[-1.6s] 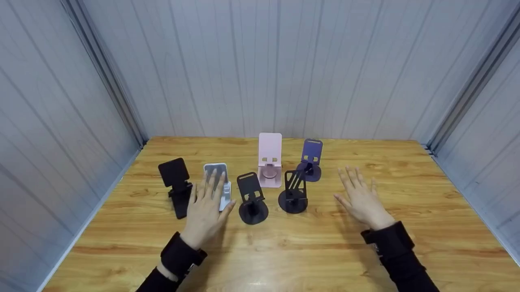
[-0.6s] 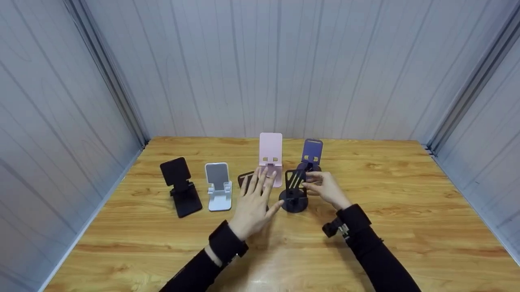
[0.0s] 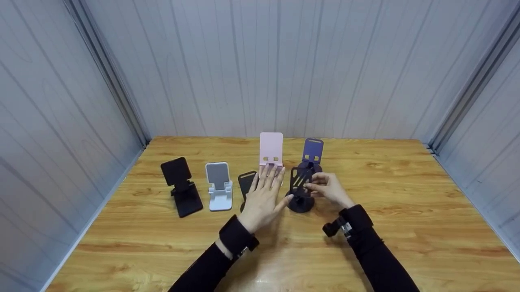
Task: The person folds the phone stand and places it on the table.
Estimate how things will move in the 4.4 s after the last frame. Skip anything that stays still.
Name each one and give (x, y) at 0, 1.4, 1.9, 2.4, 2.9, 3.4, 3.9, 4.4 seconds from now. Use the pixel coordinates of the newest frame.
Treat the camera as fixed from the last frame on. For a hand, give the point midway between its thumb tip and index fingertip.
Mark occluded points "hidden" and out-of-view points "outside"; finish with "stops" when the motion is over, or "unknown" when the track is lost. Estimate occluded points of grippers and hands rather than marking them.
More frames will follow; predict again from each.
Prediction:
black phone stand with diagonal slots: (301, 191) (316, 179) (312, 181) (310, 181) stops
left hand: (285, 181) (300, 183) (297, 188) (296, 186) (295, 183) (293, 178) stops
right hand: (304, 184) (324, 174) (320, 176) (319, 177) (320, 181) (316, 184) stops

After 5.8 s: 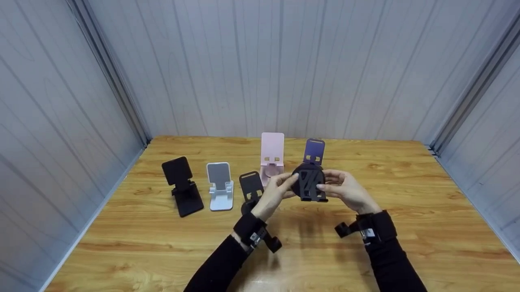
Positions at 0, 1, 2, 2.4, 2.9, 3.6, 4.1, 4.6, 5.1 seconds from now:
black phone stand with diagonal slots: (309, 182) (308, 186) (311, 187) (325, 186) (347, 187) (371, 193) stops
left hand: (298, 177) (302, 182) (302, 181) (299, 174) (298, 186) (285, 189) (284, 188) stops
right hand: (314, 180) (311, 184) (314, 184) (329, 180) (353, 181) (379, 187) (376, 189) (375, 186) (361, 173)

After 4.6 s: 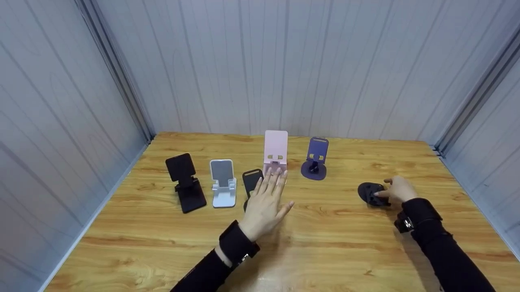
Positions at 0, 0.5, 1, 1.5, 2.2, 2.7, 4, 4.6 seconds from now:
purple phone stand: (315, 159) (315, 159) (315, 159) (315, 159) (315, 160) (316, 163) (315, 186) (314, 189)
left hand: (286, 185) (288, 182) (299, 179) (305, 181) stops
right hand: (379, 186) (365, 173) (338, 161) (328, 152) (323, 155) (322, 157) (324, 186) (321, 186)

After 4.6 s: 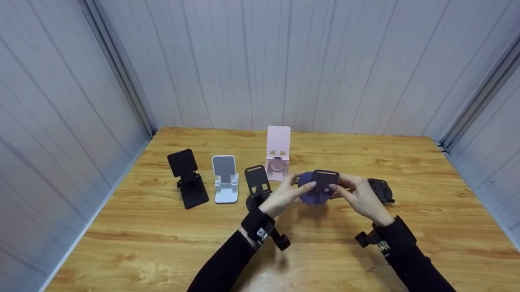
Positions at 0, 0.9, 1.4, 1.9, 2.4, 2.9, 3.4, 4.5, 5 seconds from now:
purple phone stand: (318, 187) (316, 186) (314, 181) (315, 183) (316, 185) (315, 186) (315, 189) (323, 187) (341, 176)
right hand: (324, 182) (321, 190) (324, 177) (325, 175) (324, 177) (324, 179) (322, 181) (329, 180) (347, 168)

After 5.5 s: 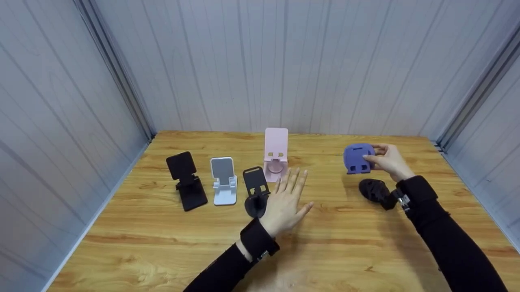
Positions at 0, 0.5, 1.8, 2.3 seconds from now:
purple phone stand: (359, 158) (367, 155) (366, 167) (366, 167)

